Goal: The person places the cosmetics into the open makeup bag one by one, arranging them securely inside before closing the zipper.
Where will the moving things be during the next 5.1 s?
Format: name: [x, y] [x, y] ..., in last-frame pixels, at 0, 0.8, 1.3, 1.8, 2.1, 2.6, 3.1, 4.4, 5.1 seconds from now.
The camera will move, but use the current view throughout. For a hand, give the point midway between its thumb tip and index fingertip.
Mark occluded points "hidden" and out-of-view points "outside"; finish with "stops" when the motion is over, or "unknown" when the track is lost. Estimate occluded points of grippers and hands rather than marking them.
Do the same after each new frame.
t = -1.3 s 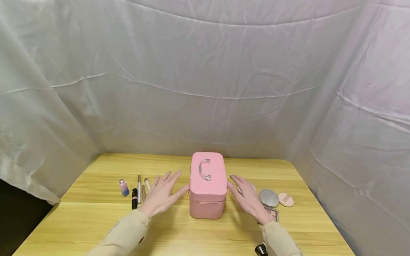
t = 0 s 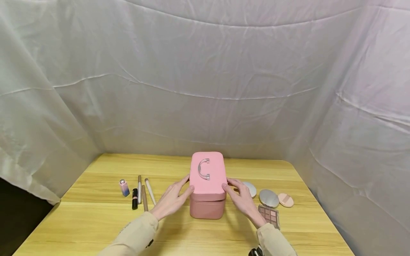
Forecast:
pink makeup case with hinged lid: [208, 186] [206, 184] [205, 183] [205, 183] [204, 183] [203, 183] [201, 185] [194, 185] [193, 185]
left hand: [193, 179] [189, 178] [193, 172] [199, 173] [199, 172] [192, 166] [184, 165] [162, 169] [160, 173]
right hand: [225, 182] [224, 174] [221, 172] [217, 170] [212, 169] [212, 169] [222, 181] [226, 189] [226, 189]

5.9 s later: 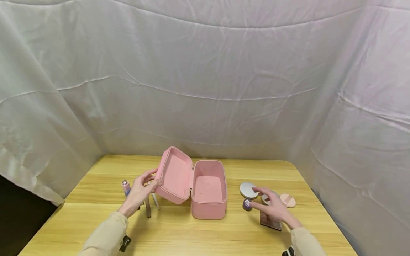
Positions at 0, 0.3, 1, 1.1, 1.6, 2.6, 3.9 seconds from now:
eyeshadow palette: [270, 219] [270, 219] [271, 217] [271, 217] [268, 216] [264, 202] [239, 174]
right hand: [252, 196] [262, 203] [269, 217] [269, 217] [266, 218] [263, 202] [237, 174]

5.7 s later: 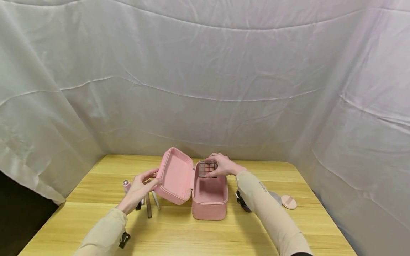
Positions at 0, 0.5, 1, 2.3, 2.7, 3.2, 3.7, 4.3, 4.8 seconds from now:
eyeshadow palette: [208, 170] [208, 173] [205, 186] stops
right hand: [207, 170] [207, 168] [208, 166] [251, 181] [268, 192] [268, 200] stops

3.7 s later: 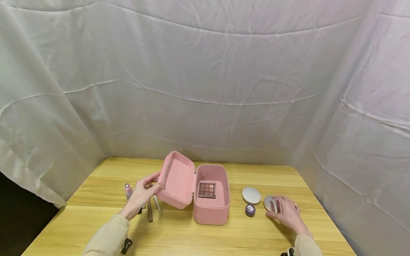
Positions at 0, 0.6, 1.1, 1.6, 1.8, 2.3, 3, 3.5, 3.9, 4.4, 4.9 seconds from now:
round mirrored silver compact: [273, 204] [273, 203] [273, 202] [272, 199] [272, 198] [272, 193] [268, 184] [258, 177] [250, 173] [240, 168] [229, 166]
right hand: [270, 206] [271, 205] [271, 203] [271, 200] [271, 199] [270, 193] [266, 183] [256, 178] [248, 174] [239, 169] [229, 167]

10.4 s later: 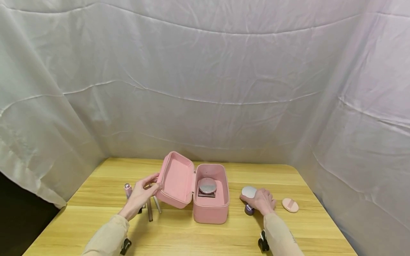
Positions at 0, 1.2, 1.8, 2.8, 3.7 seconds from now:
round white-silver compact: [250, 193] [249, 184] [248, 179] [241, 170] [228, 168]
right hand: [251, 197] [250, 185] [248, 180] [241, 171] [228, 170]

